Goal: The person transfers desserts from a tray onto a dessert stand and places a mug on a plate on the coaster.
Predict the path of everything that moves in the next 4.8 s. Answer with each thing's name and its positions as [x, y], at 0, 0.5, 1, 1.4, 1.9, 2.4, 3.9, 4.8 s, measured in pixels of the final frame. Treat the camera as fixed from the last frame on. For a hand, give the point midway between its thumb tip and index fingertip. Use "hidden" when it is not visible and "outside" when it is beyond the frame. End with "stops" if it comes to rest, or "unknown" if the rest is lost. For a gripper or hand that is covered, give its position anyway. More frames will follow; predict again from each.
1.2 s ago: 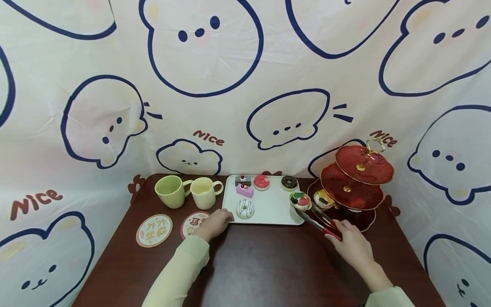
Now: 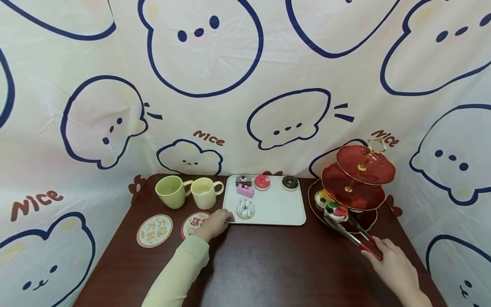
metal tongs with red handles: [357, 235] [365, 234] [367, 236] [367, 236] [367, 235] [368, 235] [372, 237] [365, 239]
tart with red and green fruit: [336, 212] [346, 214] stops
right hand: [363, 245] [372, 243] [371, 243] [371, 242] [371, 240] [371, 241] [380, 250] [373, 250]

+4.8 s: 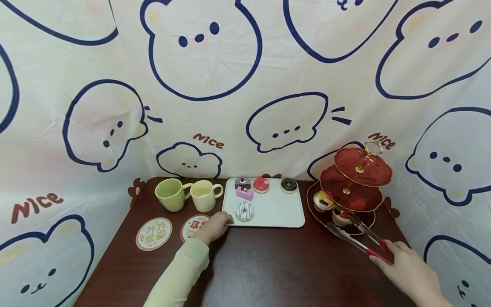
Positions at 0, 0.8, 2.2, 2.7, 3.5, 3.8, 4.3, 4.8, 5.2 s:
metal tongs with red handles: [364, 240] [314, 217] [264, 220] [262, 218] [267, 218] [272, 216] [284, 210] [295, 208] [311, 199]
white striped donut: [245, 211] [245, 211] [245, 211] [245, 211] [250, 210] [253, 207] [264, 199] [274, 195] [289, 187]
right hand: [371, 251] [320, 224] [271, 227] [268, 224] [273, 224] [277, 222] [290, 215] [303, 213] [320, 208]

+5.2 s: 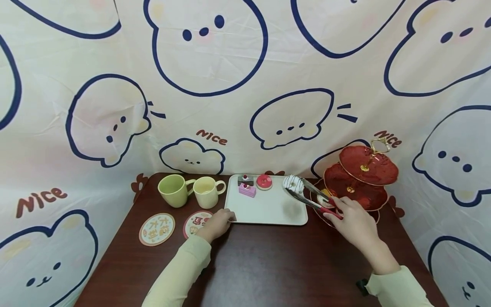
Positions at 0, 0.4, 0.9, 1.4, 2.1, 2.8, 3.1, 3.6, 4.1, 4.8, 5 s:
metal tongs with red handles: [315, 198] [337, 194] [359, 197] [363, 201] [363, 202] [366, 204] [368, 204] [351, 203] [321, 193] [291, 194] [289, 193]
white striped donut: [293, 185] [314, 179] [337, 182] [340, 187] stops
right hand: [324, 207] [346, 205] [367, 207] [372, 209] [373, 211] [375, 212] [376, 213] [360, 211] [331, 203] [300, 202] [296, 201]

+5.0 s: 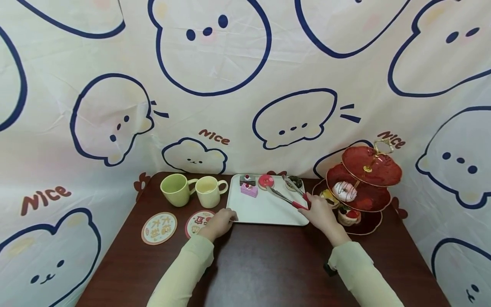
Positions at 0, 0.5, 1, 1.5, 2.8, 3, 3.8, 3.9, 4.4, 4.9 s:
metal tongs with red handles: [291, 194] [287, 197] [281, 197] [280, 196] [282, 197] [283, 197] [292, 201] [295, 202] [303, 206] [315, 210]
pink frosted donut: [265, 181] [265, 181] [265, 181] [265, 182] [267, 184] [268, 185] [277, 188] [278, 189] [284, 191] [294, 193]
right hand: [298, 202] [291, 204] [286, 205] [285, 203] [286, 204] [287, 204] [299, 208] [301, 209] [311, 213] [324, 216]

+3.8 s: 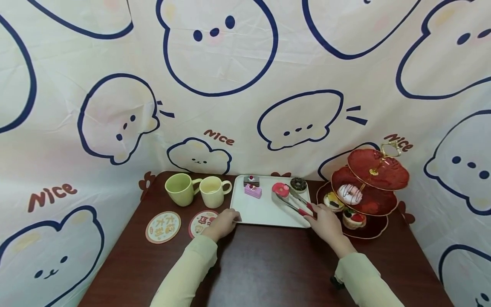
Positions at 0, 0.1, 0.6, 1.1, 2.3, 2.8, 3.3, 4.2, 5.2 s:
metal tongs with red handles: [296, 203] [299, 204] [307, 208] [320, 212] [375, 219] [399, 223] [405, 217] [399, 203] [397, 202]
pink frosted donut: [281, 189] [282, 190] [288, 193] [298, 195] [348, 195] [372, 197] [381, 195] [377, 192] [373, 191]
right hand: [303, 210] [306, 211] [316, 215] [329, 219] [388, 230] [412, 237] [420, 230] [410, 213] [406, 209]

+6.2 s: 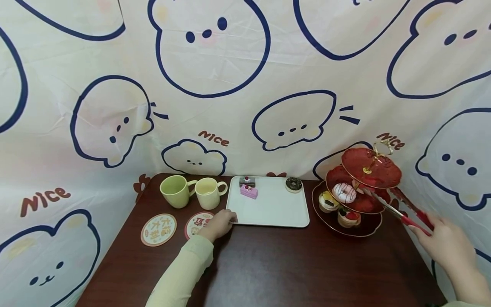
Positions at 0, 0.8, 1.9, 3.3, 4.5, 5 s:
metal tongs with red handles: [400, 208] [391, 222] [325, 206] [308, 198] [303, 200] [302, 200]
right hand: [416, 222] [404, 235] [336, 217] [314, 206] [310, 209] [306, 206]

